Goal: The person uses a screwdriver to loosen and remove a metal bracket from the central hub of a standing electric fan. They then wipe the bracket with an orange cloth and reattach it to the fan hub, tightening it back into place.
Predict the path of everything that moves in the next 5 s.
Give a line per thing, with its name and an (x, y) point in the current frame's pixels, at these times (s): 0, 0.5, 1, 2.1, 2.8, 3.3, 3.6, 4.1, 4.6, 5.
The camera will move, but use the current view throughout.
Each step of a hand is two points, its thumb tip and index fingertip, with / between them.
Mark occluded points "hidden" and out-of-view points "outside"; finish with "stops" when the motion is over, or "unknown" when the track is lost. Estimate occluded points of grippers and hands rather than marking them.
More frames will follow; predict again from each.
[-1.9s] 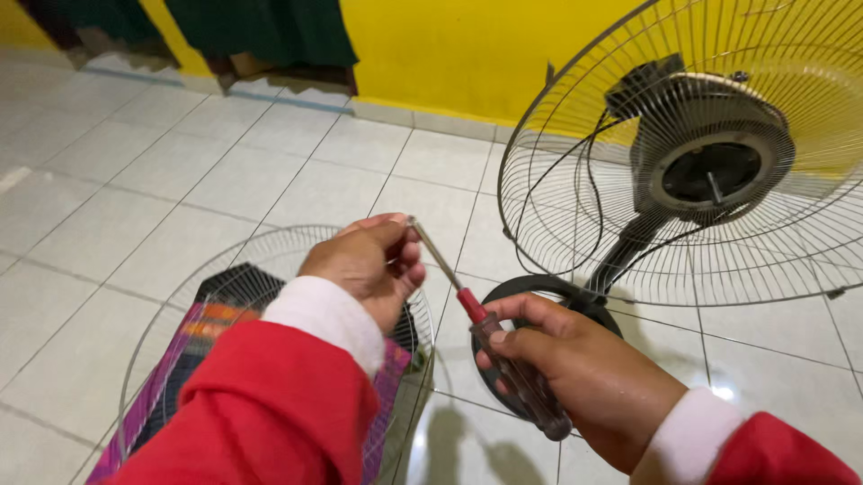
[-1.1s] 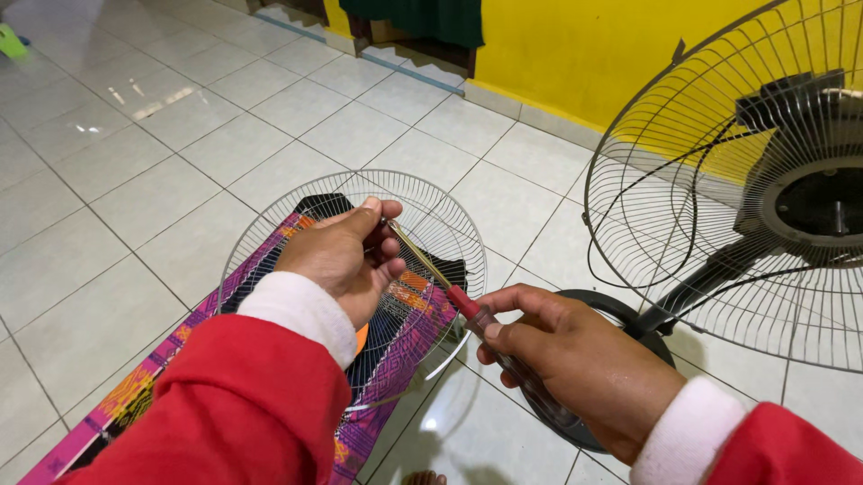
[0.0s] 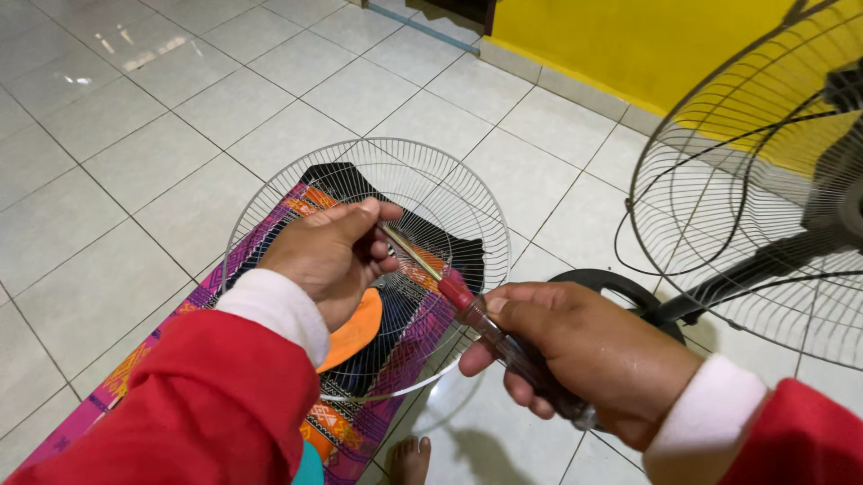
red-handled screwdriver: (472, 310) (441, 307) (440, 301) (459, 285) (438, 300) (442, 281) (443, 277) (452, 285) (457, 297) (434, 298)
three-armed metal bracket: hidden hidden hidden (349, 293) (313, 290) (293, 323) (299, 296) (311, 277) (317, 287) (298, 271)
left hand: (370, 201)/(398, 213) (343, 203)/(355, 210) (311, 202)/(345, 213) (324, 310)/(319, 319) (290, 305)/(294, 311) (321, 358)/(319, 331) (327, 323)/(324, 313) (349, 318)/(324, 316) (349, 319)/(329, 317) (347, 302)/(323, 301)
right hand: (495, 304)/(479, 348) (459, 301)/(448, 342) (465, 308)/(451, 308) (471, 288)/(461, 292) (453, 302)/(443, 307) (450, 281)/(443, 285) (446, 284)/(441, 287) (459, 292)/(458, 289) (461, 305)/(473, 298) (440, 290)/(449, 290)

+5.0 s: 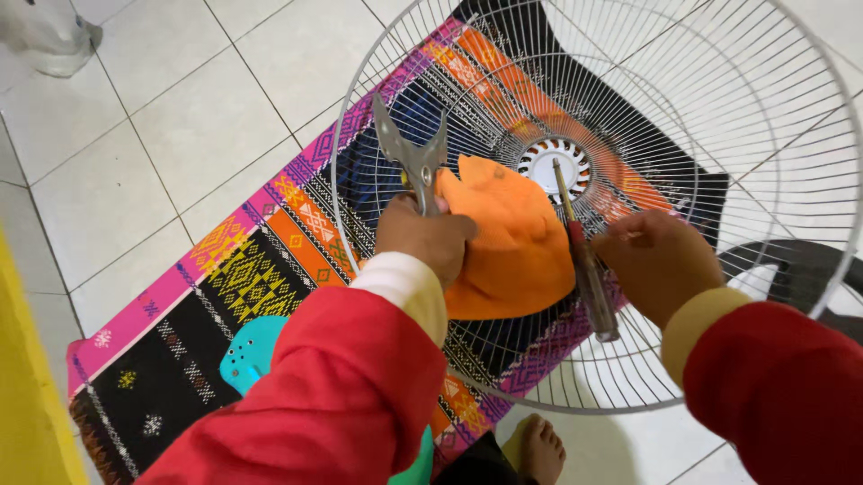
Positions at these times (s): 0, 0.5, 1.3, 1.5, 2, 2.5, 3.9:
three-armed metal bracket: (421, 168) (488, 92) hidden hidden hidden hidden hidden
orange cloth: (502, 242) (587, 206) hidden hidden hidden hidden hidden
left hand: (471, 224)/(442, 214) (534, 125)/(544, 143) unknown
right hand: (595, 242)/(602, 243) (609, 127)/(541, 118) unknown

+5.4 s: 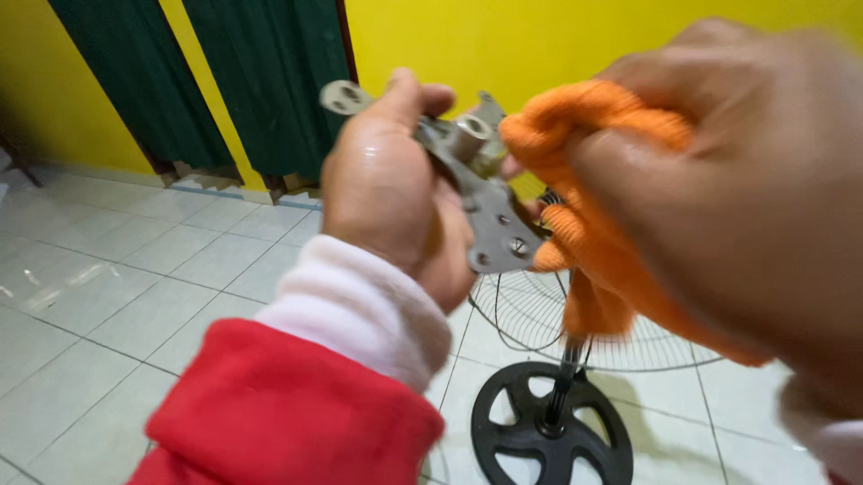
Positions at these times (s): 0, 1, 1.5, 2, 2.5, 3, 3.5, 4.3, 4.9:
three-armed metal bracket: (467, 155) (545, 206) (535, 249) (537, 231) (536, 211) (537, 174) (504, 167) (500, 220) (510, 205)
orange cloth: (607, 216) (637, 203) (582, 188) (650, 220) (653, 219) (663, 182) (590, 192) (556, 188) (590, 270)
left hand: (384, 64)/(444, 79) (538, 65)/(554, 114) (437, 46)/(572, 87) (492, 54)/(597, 121) (503, 59)/(552, 91) (416, 63)/(489, 60) (359, 84)/(439, 63) (389, 26)/(446, 62) (460, 20)/(492, 44)
right hand: (568, 166)/(549, 149) (567, 113)/(588, 85) (556, 171)/(542, 155) (611, 154)/(567, 142) (605, 148)/(567, 138) (687, 95)/(683, 61) (583, 178)/(559, 135) (542, 182)/(522, 140) (541, 150)/(552, 165)

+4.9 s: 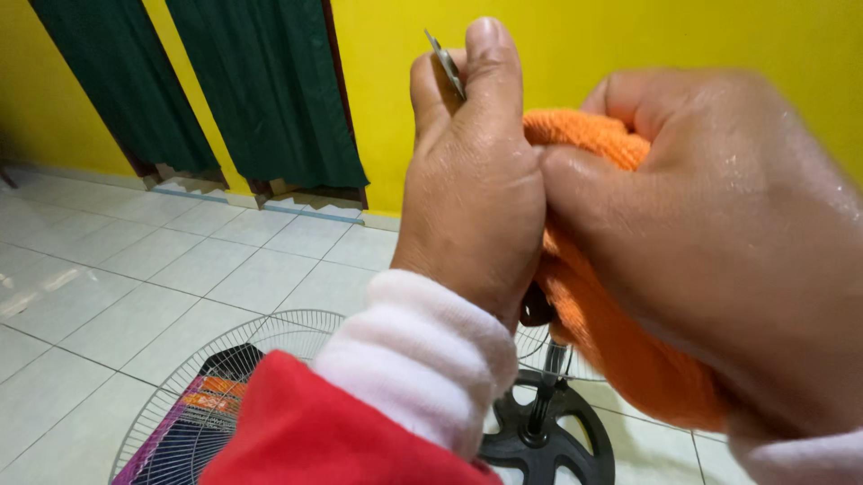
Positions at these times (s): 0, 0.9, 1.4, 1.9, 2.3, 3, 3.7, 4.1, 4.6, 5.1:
three-armed metal bracket: (519, 222) (532, 169) (519, 209) (474, 175) (463, 158) (506, 193) (560, 193) (576, 214) (546, 236) (538, 221)
orange cloth: (600, 290) (655, 218) (615, 250) (608, 314) (571, 299) (573, 266) (604, 149) (649, 210) (636, 217) (587, 236)
left hand: (473, 40)/(501, 61) (426, 52)/(480, 82) (473, 51)/(493, 82) (399, 48)/(438, 70) (367, 60)/(427, 74) (456, 103)/(512, 101) (484, 114)/(542, 120) (551, 171)/(544, 210) (518, 179)/(598, 202) (514, 182)/(567, 185)
right hand: (551, 169)/(561, 182) (606, 131)/(592, 111) (559, 147)/(554, 137) (573, 213)/(553, 211) (529, 223)/(512, 200) (543, 167)/(513, 169) (572, 125)/(627, 82) (635, 125)/(654, 121) (663, 113)/(637, 120) (566, 203)/(557, 186)

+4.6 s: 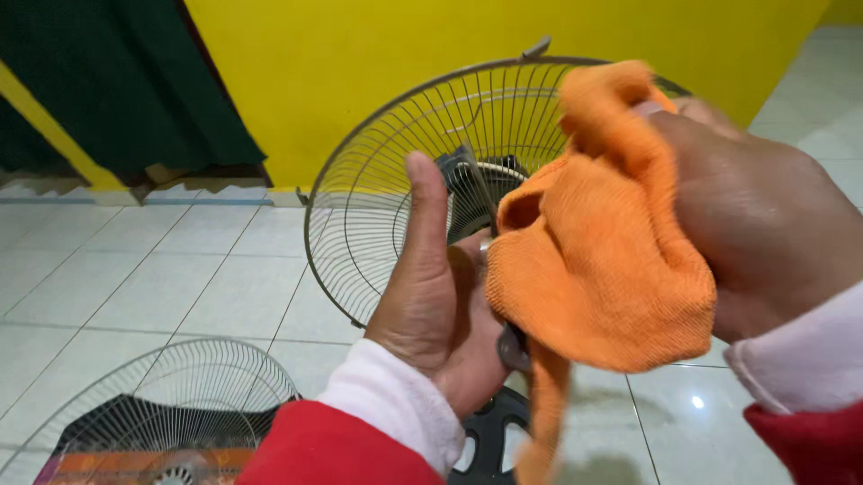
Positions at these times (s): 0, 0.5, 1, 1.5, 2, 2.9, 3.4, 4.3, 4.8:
three-armed metal bracket: (496, 276) (479, 241) (465, 236) (472, 227) (490, 230) (489, 236) (513, 267) (520, 285) (503, 275)
orange cloth: (600, 242) (544, 269) (537, 305) (553, 262) (568, 267) (554, 282) (583, 275) (561, 315) (599, 339)
left hand: (453, 202)/(555, 228) (445, 196)/(508, 192) (428, 195)/(493, 182) (436, 173)/(501, 156) (453, 177)/(519, 169) (471, 140)/(562, 173) (548, 247)/(553, 226) (523, 255)/(527, 238) (502, 265)/(499, 232)
right hand: (631, 112)/(593, 116) (516, 229)/(501, 202) (512, 267)/(487, 255) (544, 220)/(533, 200) (533, 201)/(520, 200) (526, 243)/(506, 230) (525, 197)/(512, 181) (556, 249)/(570, 227) (589, 257)/(571, 252)

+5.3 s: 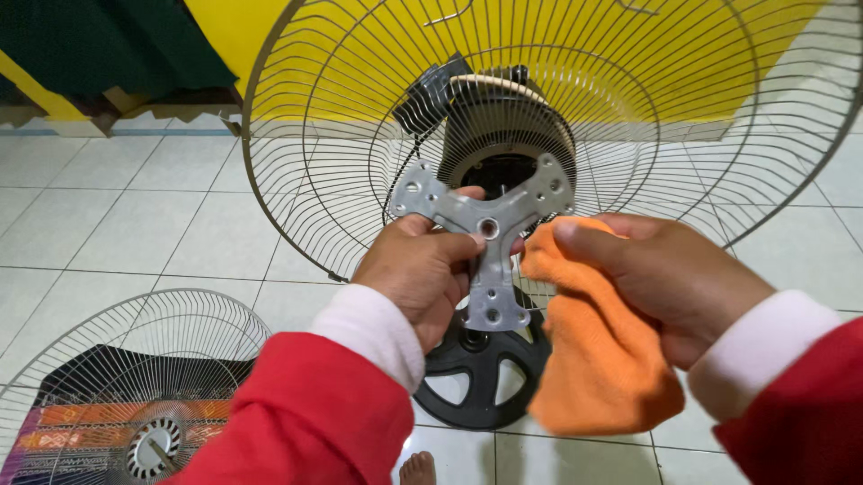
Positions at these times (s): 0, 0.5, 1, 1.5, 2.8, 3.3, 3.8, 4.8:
three-armed metal bracket: (488, 229) (503, 230) (513, 235) (511, 238) (514, 227) (513, 224) (514, 225) (520, 239)
orange cloth: (593, 330) (577, 320) (583, 318) (583, 318) (539, 330) (532, 324) (549, 315) (552, 335)
left hand: (480, 238)/(484, 199) (493, 237)/(492, 218) (500, 240)/(498, 222) (497, 249)/(487, 223) (493, 234)/(487, 210) (489, 224)/(478, 206) (483, 237)/(467, 224) (493, 249)/(495, 239)
right hand: (573, 230)/(549, 250) (581, 228)/(570, 221) (582, 227)/(571, 225) (578, 230)/(570, 225) (532, 232)/(522, 237) (540, 232)/(519, 248) (533, 231)/(530, 231) (546, 277)/(537, 256)

